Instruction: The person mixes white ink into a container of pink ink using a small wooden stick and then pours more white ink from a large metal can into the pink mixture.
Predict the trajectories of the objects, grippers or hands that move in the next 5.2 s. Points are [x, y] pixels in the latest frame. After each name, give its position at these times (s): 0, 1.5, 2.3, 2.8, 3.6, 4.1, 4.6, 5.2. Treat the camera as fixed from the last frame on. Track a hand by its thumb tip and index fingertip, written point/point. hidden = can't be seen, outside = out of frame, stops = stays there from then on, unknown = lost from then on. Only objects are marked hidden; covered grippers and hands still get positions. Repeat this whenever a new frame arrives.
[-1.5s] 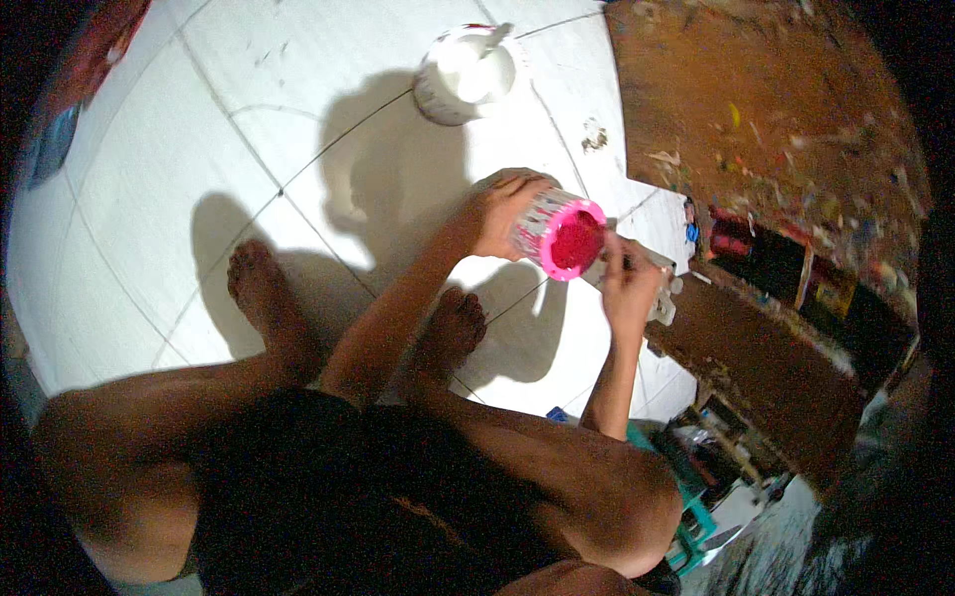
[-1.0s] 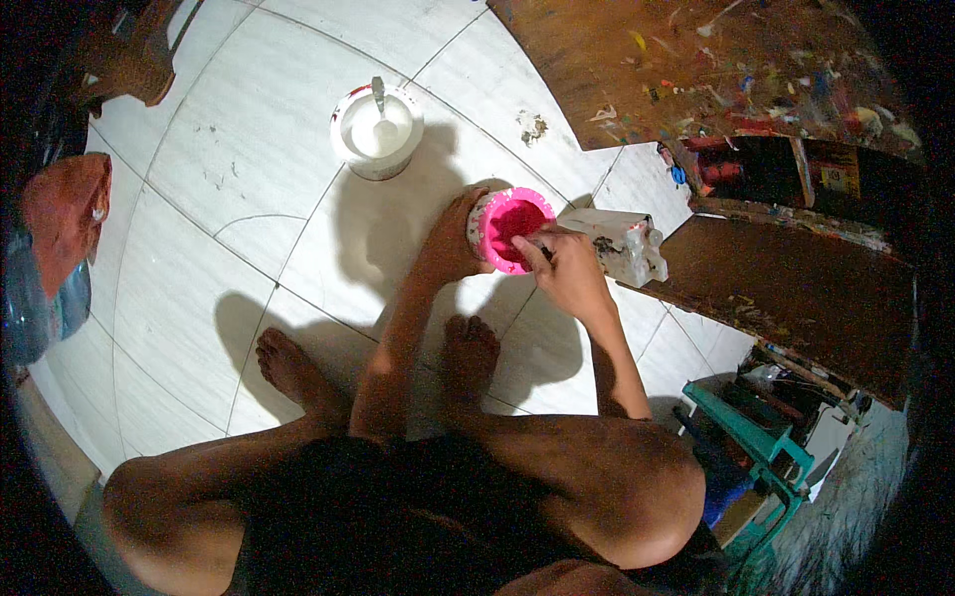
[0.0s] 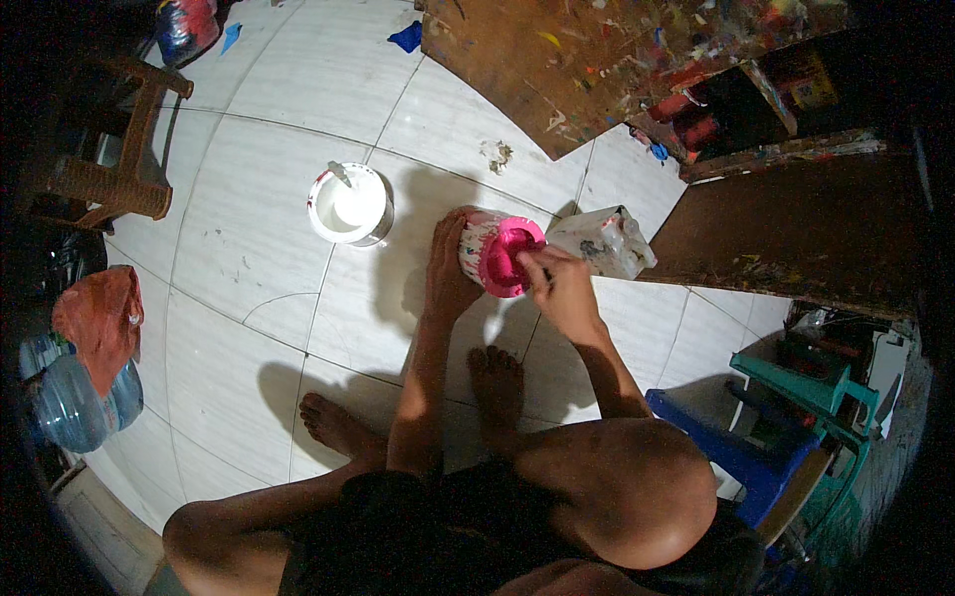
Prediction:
small wooden stirring stick: [524, 253] [520, 268] [520, 267] [551, 248] [535, 243] [535, 272] [533, 245] [520, 257]
right hand: [518, 266]/[515, 262] [528, 253]/[528, 258] [532, 258]/[532, 262] [543, 258]/[541, 259] [541, 250]/[539, 256] [544, 259]/[540, 259] [532, 259]/[530, 260] [539, 256]/[534, 256]

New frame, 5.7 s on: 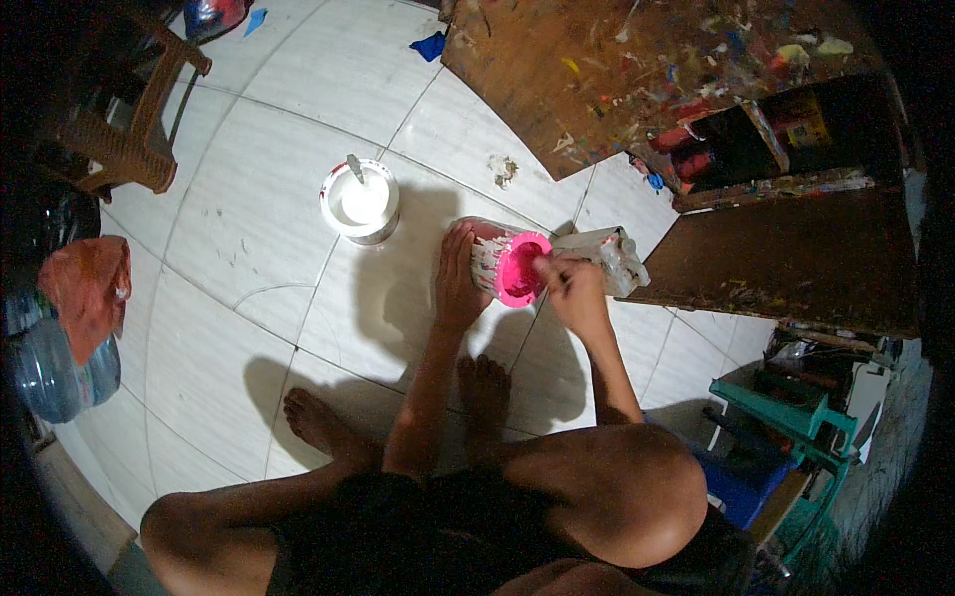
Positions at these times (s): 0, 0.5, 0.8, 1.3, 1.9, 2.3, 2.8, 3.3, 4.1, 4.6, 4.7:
pink ink container: [507, 264] [514, 267] [518, 269] [508, 268] [512, 268] [488, 265] [509, 262] [498, 252] [491, 248] [493, 255] [493, 255]
small wooden stirring stick: [537, 264] [524, 271] [534, 276] [550, 266] [555, 261] [517, 259] [536, 261] [552, 257] [545, 246] [534, 241] [503, 238]
right hand: [528, 272]/[527, 273] [534, 267]/[533, 265] [536, 278]/[540, 279] [549, 271]/[547, 271] [562, 262]/[560, 259] [527, 266]/[525, 260] [544, 262]/[543, 259] [581, 248]/[570, 257] [579, 237]/[565, 246] [557, 231]/[552, 240] [515, 227]/[516, 226]

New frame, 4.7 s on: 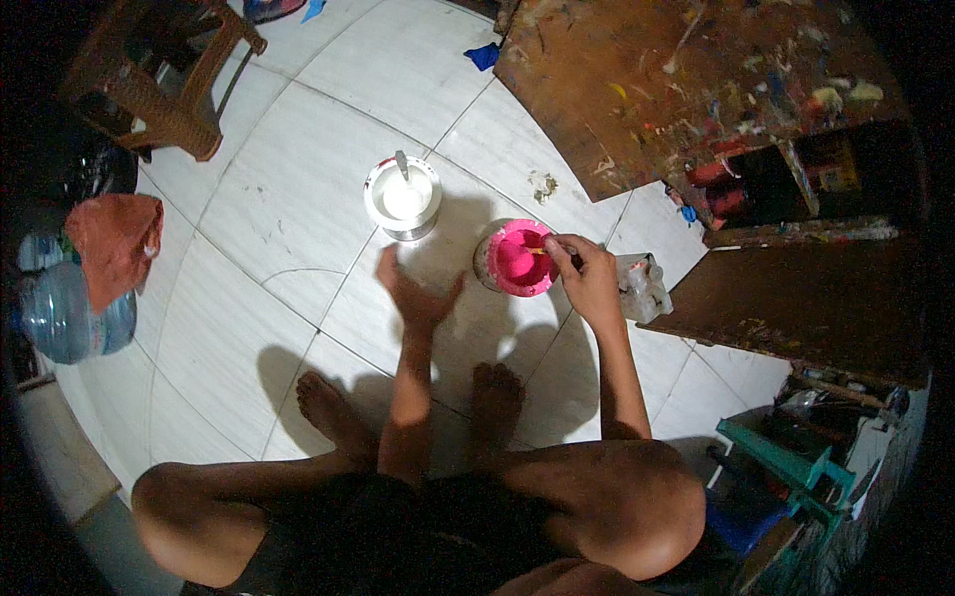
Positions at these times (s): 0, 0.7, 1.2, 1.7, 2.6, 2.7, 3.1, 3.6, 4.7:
red metal can of white ink: [403, 198] [506, 206] [534, 219] [552, 215] [554, 216] [557, 216] [568, 217] [577, 216] [581, 214]
metal spoon: [403, 167] [538, 187] [601, 233] [607, 247] [625, 264] [629, 267] [630, 266] [640, 267] [640, 258]
left hand: [459, 274]/[395, 244] [489, 240]/[460, 152] [494, 241]/[506, 157] [497, 232]/[537, 173] [490, 222]/[543, 210] [492, 225]/[544, 214] [504, 231]/[552, 217] [508, 227]/[558, 214] [504, 212]/[562, 204]
right hand: [552, 241]/[552, 240] [550, 202]/[557, 175] [537, 231]/[548, 209] [564, 243]/[566, 231] [588, 264]/[585, 255] [592, 264]/[588, 254] [590, 265]/[589, 255] [596, 265]/[594, 253] [598, 251]/[594, 239]

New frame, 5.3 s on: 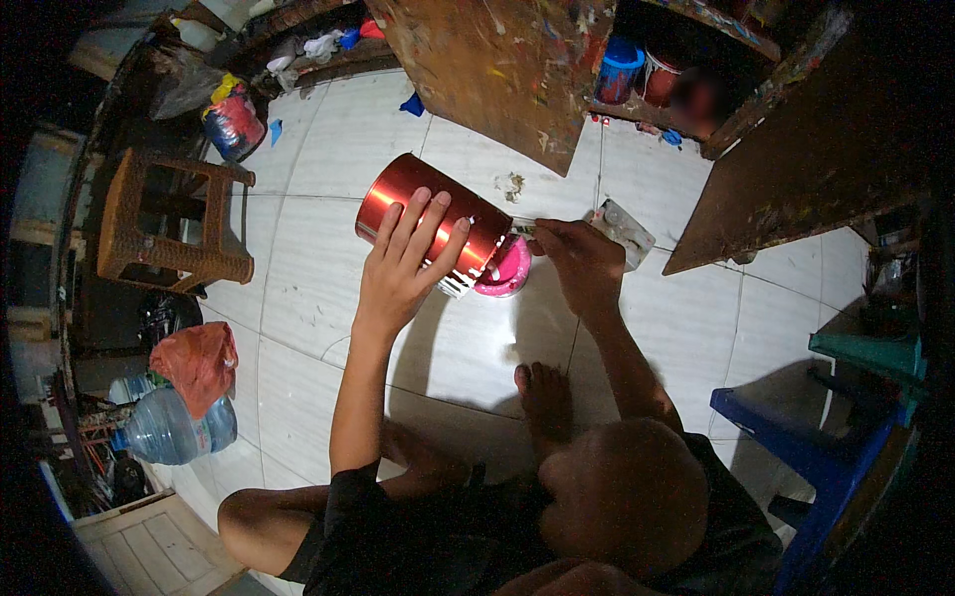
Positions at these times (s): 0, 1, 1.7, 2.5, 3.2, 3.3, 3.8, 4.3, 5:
red metal can of white ink: [433, 222] [427, 213] [421, 212] [422, 214] [418, 212] [415, 211] [417, 210] [413, 212] [416, 235]
metal spoon: [522, 225] [521, 220] [519, 221] [519, 222] [514, 221] [510, 219] [510, 221] [504, 227] [509, 247]
left hand: [434, 245]/[465, 219] [433, 238]/[460, 211] [430, 239]/[454, 214] [428, 240]/[453, 214] [424, 238]/[446, 211] [420, 235]/[444, 207] [423, 237]/[446, 205] [417, 235]/[435, 196] [430, 275]/[403, 197]
right hand: [540, 234]/[537, 224] [537, 227]/[534, 216] [535, 226]/[532, 214] [535, 230]/[534, 217] [538, 236]/[535, 223] [530, 235]/[528, 220] [533, 238]/[532, 224] [536, 239]/[534, 226] [568, 276]/[567, 265]

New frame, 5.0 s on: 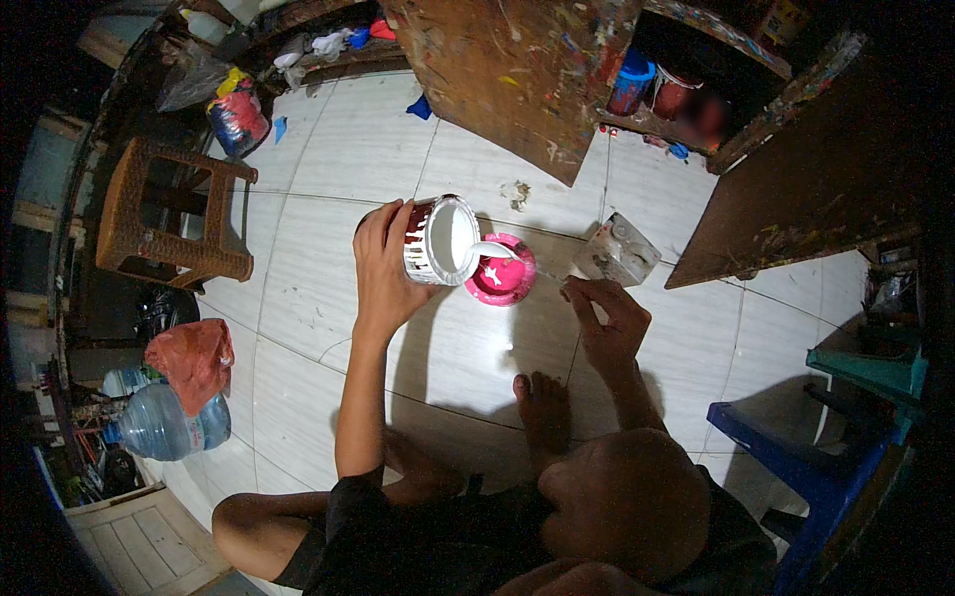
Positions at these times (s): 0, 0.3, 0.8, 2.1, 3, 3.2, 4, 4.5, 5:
small wooden stirring stick: hidden hidden hidden hidden hidden [506, 262] [532, 257] [523, 277] [532, 262]
red metal can of white ink: [421, 241] [425, 242] [424, 238] [429, 250] [398, 252] stops
metal spoon: [515, 258] [517, 255] [511, 270] [462, 210] [383, 227] stops
left hand: [433, 282]/[409, 202] [435, 287]/[408, 207] [434, 278]/[391, 210] [430, 294]/[427, 209] [434, 271]/[384, 233] [439, 266]/[382, 238] [529, 297]/[484, 250] [524, 294]/[470, 257] [525, 292]/[474, 257]
right hand: [573, 289]/[573, 278] [570, 291]/[569, 281] [570, 308]/[569, 300] [478, 200]/[481, 168] [499, 274]/[494, 265] [514, 268]/[507, 261] [522, 271]/[523, 264] [530, 270]/[529, 269] [530, 273]/[529, 272]

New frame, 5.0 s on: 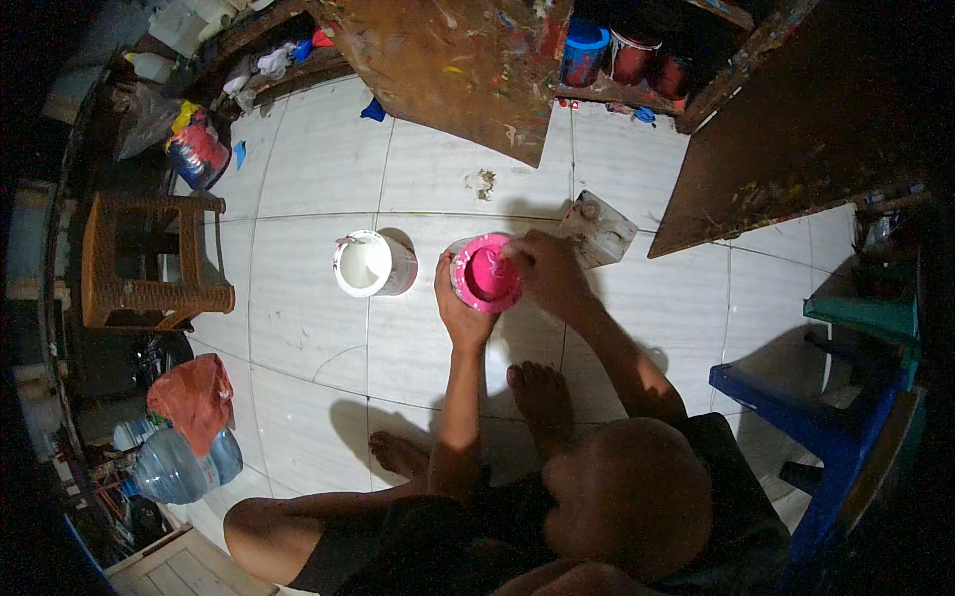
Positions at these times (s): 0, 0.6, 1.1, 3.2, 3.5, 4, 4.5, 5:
small wooden stirring stick: [504, 253] [507, 257] [494, 277] [505, 272] [508, 255] [503, 279] [503, 256] [504, 274]

